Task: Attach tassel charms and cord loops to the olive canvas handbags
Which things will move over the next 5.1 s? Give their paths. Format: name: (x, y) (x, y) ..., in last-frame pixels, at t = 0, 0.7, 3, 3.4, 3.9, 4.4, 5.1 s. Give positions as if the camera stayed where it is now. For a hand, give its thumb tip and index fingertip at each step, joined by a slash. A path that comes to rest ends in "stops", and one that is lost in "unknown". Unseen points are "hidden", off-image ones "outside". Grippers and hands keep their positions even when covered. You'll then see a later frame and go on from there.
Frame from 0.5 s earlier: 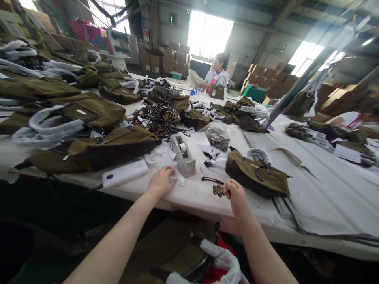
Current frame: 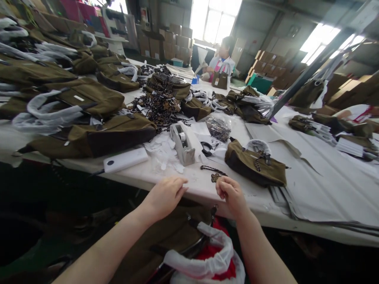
olive handbag with white-wrapped handles: (169, 241) (169, 241) (171, 218) (161, 230) (155, 238) (159, 230) (158, 235)
left hand: (186, 187)/(187, 186) (180, 210)/(180, 208) (148, 201)/(155, 196) (157, 199)/(158, 195) (152, 207)/(154, 202) (147, 206)/(149, 204) (153, 204)/(155, 199)
right hand: (220, 185)/(221, 193) (187, 208)/(177, 198) (176, 262)/(170, 256) (178, 217)/(181, 229) (172, 216)/(174, 226) (224, 182)/(217, 187) (175, 207)/(173, 216)

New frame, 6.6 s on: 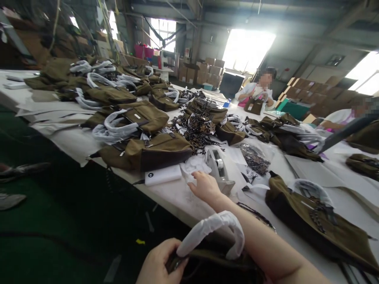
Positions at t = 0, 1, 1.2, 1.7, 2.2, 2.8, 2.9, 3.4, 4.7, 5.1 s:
grey tape dispenser: (219, 170) (219, 162) (222, 167) (219, 170) (239, 179) stops
olive handbag with dark base: (160, 151) (160, 151) (160, 151) (160, 151) (160, 151) (163, 133) (156, 122) (156, 140) stops
green paper tags: hidden hidden hidden hidden hidden hidden hidden hidden (169, 150) (211, 170)
white tissue paper sheet: (236, 155) (241, 163) (242, 163) (239, 161) (264, 173) (269, 173) (269, 172) (268, 170) (265, 165) (265, 165)
right hand: (190, 183)/(192, 178) (222, 180)/(223, 174) (233, 182)/(241, 174) (222, 187)/(227, 183) (247, 193)/(250, 191) stops

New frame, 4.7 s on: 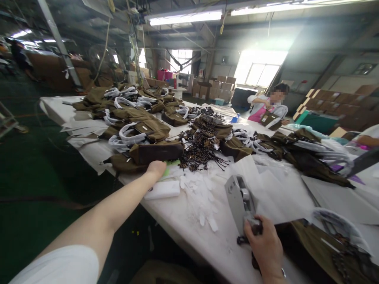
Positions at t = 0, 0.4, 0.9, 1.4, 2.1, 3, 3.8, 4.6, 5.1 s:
olive handbag with white-wrapped handles: (169, 275) (169, 275) (169, 275) (169, 275) (169, 275) (169, 275) outside outside outside
green paper tags: (171, 164) (208, 188) (230, 232) (231, 234) (230, 235) (228, 232) stops
small yellow-green tag: hidden hidden hidden hidden hidden (234, 261) (251, 261) hidden hidden
left hand: (170, 169)/(168, 166) (201, 188)/(207, 186) (217, 239)/(220, 226) (221, 239)/(224, 240) (221, 233)/(224, 232) (226, 270)/(231, 265) outside outside outside
right hand: (246, 220)/(255, 216) (249, 219)/(254, 215) (264, 250)/(257, 245) (254, 262)/(246, 263) (257, 275)/(248, 281) (238, 262)/(236, 266) (255, 266)/(250, 277) outside outside

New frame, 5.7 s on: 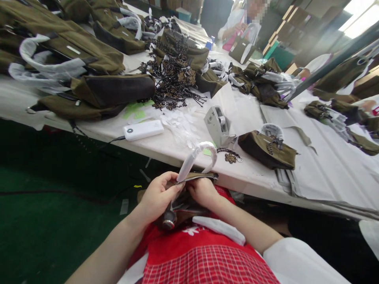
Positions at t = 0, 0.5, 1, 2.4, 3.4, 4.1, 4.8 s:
olive handbag with white-wrapped handles: (184, 205) (182, 206) (180, 204) (206, 187) (184, 194) (184, 200) (187, 200)
left hand: (186, 184)/(185, 181) (181, 186)/(183, 181) (173, 189)/(177, 187) unknown
right hand: (187, 186)/(183, 187) (175, 209)/(172, 219) (178, 203)/(175, 209) (217, 168)/(216, 177) (193, 174)/(198, 182) (191, 181)/(194, 191) (194, 184)/(191, 190)

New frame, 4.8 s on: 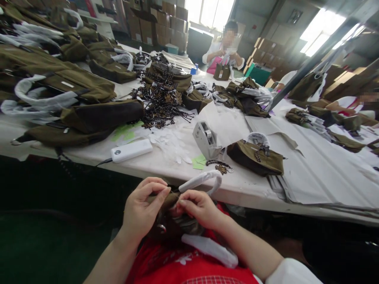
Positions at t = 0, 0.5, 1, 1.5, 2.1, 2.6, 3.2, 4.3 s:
olive handbag with white-wrapped handles: (173, 221) (178, 213) (172, 206) (181, 196) (193, 183) (210, 181) (203, 192) (185, 199)
coiled black strap with clasps: hidden hidden hidden hidden hidden (231, 135) (245, 99) (188, 156)
white tissue paper sheet: (223, 123) (223, 123) (223, 123) (223, 123) (223, 123) (218, 118) (233, 118) (217, 118)
left hand: (168, 190)/(168, 195) (171, 182)/(174, 184) (170, 167)/(172, 172) (180, 148)/(179, 152) (218, 149)/(217, 156) (223, 150)/(224, 143) (239, 102)/(239, 101) (191, 166)/(190, 167)
right hand: (179, 202)/(177, 209) (190, 183)/(188, 188) (192, 180)/(191, 189) (200, 179)/(197, 189) (207, 177)/(202, 188) (228, 180)/(219, 189) (230, 183)/(223, 193) (202, 187)/(199, 196)

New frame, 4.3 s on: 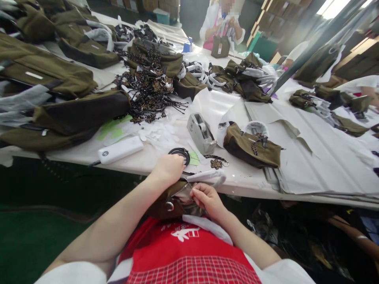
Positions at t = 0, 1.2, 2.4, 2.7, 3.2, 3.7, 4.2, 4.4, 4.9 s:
olive handbag with white-wrapped handles: (176, 201) (169, 200) (169, 197) (170, 200) (168, 199) (173, 201) stops
coiled black strap with clasps: (179, 156) (171, 156) (165, 161) stops
left hand: (184, 165)/(183, 164) (168, 174)/(170, 170) (166, 176)/(175, 170) (166, 176)/(169, 177) (166, 173)/(165, 167) (172, 188)/(179, 171) (171, 179)/(172, 185) (173, 183)/(174, 188) (174, 185)/(175, 191)
right hand: (193, 189)/(192, 197) (183, 182)/(183, 189) (169, 179)/(175, 185) (169, 179)/(172, 184) (173, 187)/(176, 180) (171, 186)/(173, 185) (177, 179)/(178, 181) (178, 184)/(176, 186) (175, 189)/(171, 190)

